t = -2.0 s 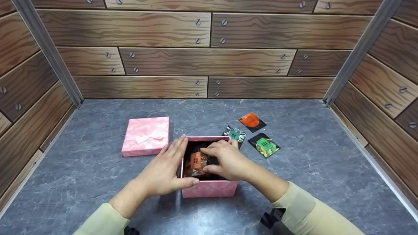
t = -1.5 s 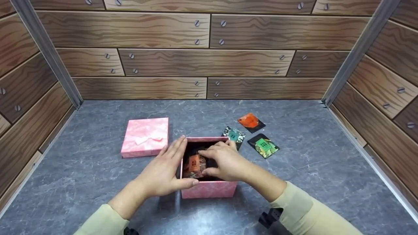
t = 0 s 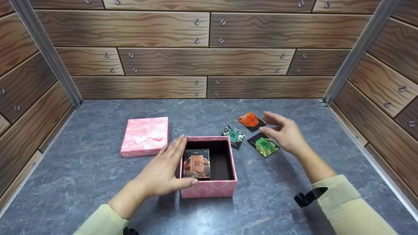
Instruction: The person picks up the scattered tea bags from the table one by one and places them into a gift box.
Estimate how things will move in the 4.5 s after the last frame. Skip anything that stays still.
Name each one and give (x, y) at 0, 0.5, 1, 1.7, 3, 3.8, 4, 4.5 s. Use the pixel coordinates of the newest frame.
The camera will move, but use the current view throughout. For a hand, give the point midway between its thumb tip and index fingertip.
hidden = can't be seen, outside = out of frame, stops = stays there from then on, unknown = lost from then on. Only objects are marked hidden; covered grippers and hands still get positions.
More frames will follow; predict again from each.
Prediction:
green and yellow tea bag: (264, 145) (264, 145) (264, 145) (263, 143) (266, 142) (271, 142) (270, 140) (251, 129)
right hand: (266, 124) (274, 137) (272, 139) (270, 140) (272, 140) (278, 138) (279, 138) (263, 133)

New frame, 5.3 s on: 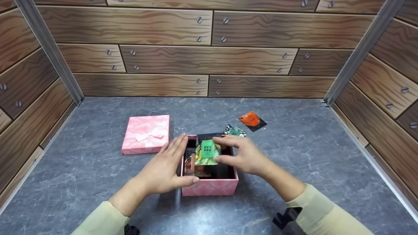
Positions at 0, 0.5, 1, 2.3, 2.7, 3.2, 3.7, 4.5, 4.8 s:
green and yellow tea bag: (208, 149) (201, 157) (197, 160) stops
right hand: (220, 151) (211, 157) (208, 160) (208, 160) (211, 155) (249, 124) (261, 125) (246, 135) (245, 136)

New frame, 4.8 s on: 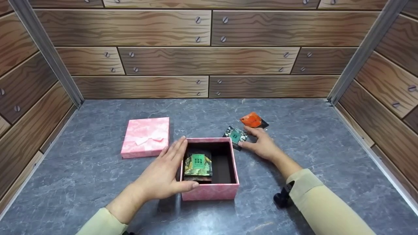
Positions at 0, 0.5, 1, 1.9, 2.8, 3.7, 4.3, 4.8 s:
teal and black tea bag: (235, 137) (235, 136) (236, 137) (239, 134) (246, 133) (247, 126) (224, 152) (207, 160)
right hand: (247, 137) (245, 139) (245, 140) (251, 136) (258, 134) (260, 128) (236, 146) (219, 152)

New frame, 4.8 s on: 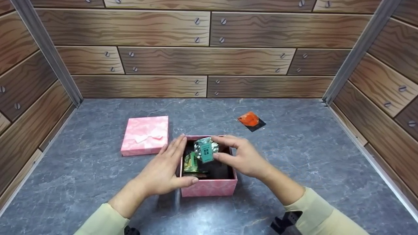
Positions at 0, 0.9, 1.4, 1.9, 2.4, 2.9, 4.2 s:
teal and black tea bag: (206, 153) (196, 159) stops
right hand: (218, 149) (208, 155) (207, 157) (208, 157) (207, 158) (211, 155) (269, 123)

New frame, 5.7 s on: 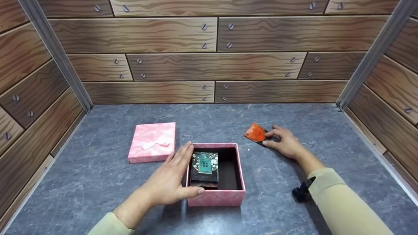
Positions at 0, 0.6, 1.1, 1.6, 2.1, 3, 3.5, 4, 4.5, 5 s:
orange and black tea bag: (257, 134) (261, 136) (264, 137) (271, 143) (273, 150) (236, 145) (215, 159) (206, 166) (202, 166) (202, 167)
right hand: (268, 142) (270, 142) (271, 143) (277, 145) (281, 148) (248, 145) (225, 158) (216, 166) (214, 170) (213, 170)

